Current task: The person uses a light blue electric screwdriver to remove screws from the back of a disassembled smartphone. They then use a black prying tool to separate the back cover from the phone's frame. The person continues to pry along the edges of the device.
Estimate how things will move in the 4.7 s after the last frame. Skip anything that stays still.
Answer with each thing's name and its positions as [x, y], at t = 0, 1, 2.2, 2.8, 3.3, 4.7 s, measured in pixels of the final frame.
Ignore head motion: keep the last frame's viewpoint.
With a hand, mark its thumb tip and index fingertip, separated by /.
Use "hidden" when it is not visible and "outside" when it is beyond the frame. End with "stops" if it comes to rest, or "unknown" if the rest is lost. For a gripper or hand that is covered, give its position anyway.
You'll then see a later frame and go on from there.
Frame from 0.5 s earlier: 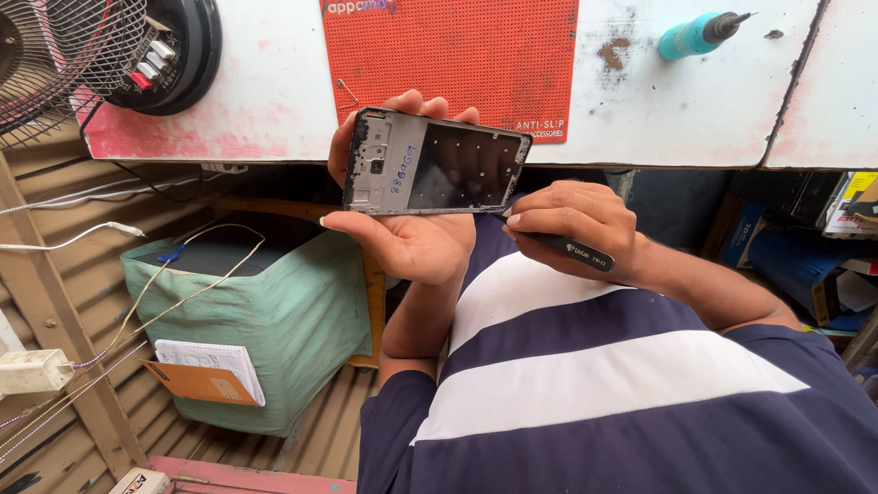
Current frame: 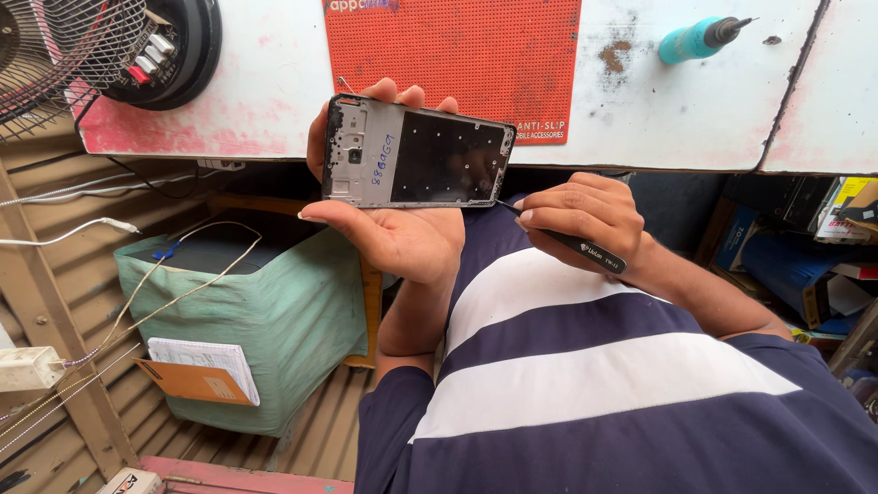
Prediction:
disassembled smartphone frame: [418, 155] [425, 145] [431, 149] [433, 145] [434, 142] [449, 140]
black tweezers (prying tool): [564, 239] [585, 209] [588, 224] [578, 235] [586, 223] [582, 190]
left hand: [299, 218]/[337, 128] [313, 184]/[361, 106] [309, 178]/[354, 100] [313, 172]/[361, 97] [314, 163]/[363, 94] [332, 126]/[419, 71]
right hand: [515, 223]/[528, 215] [533, 208]/[541, 195] [531, 229]/[534, 215] [526, 229]/[537, 216] [530, 224]/[539, 211] [534, 209]/[542, 198]

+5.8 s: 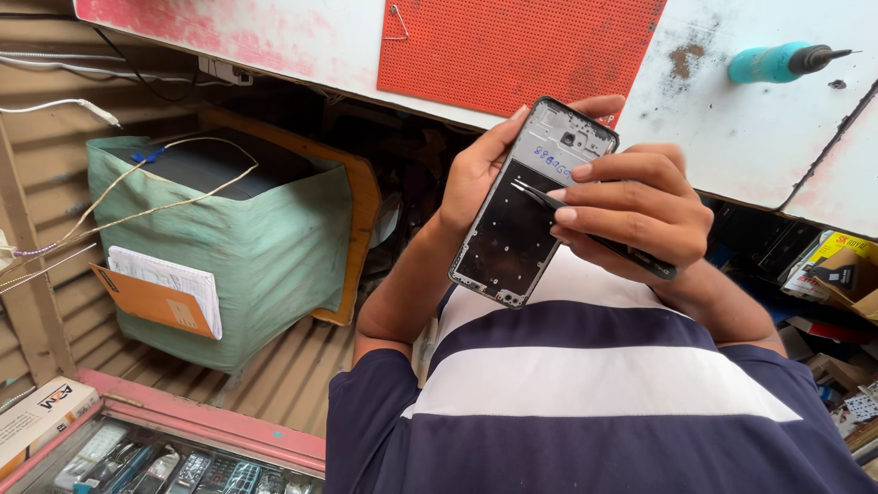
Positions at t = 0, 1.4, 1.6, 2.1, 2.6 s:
disassembled smartphone frame: [530, 202] [530, 208] [531, 206] [529, 204] [543, 175]
black tweezers (prying tool): [595, 231] [596, 216] [595, 209] [586, 221] [558, 245]
left hand: [521, 104]/[601, 112] [530, 104]/[615, 112] [526, 105]/[608, 114] [523, 116]/[600, 119] [531, 75]/[607, 89]
right hand: [552, 223]/[563, 208] [545, 220]/[559, 201] [553, 208]/[563, 191] [547, 214]/[555, 202] [525, 242]/[522, 235]

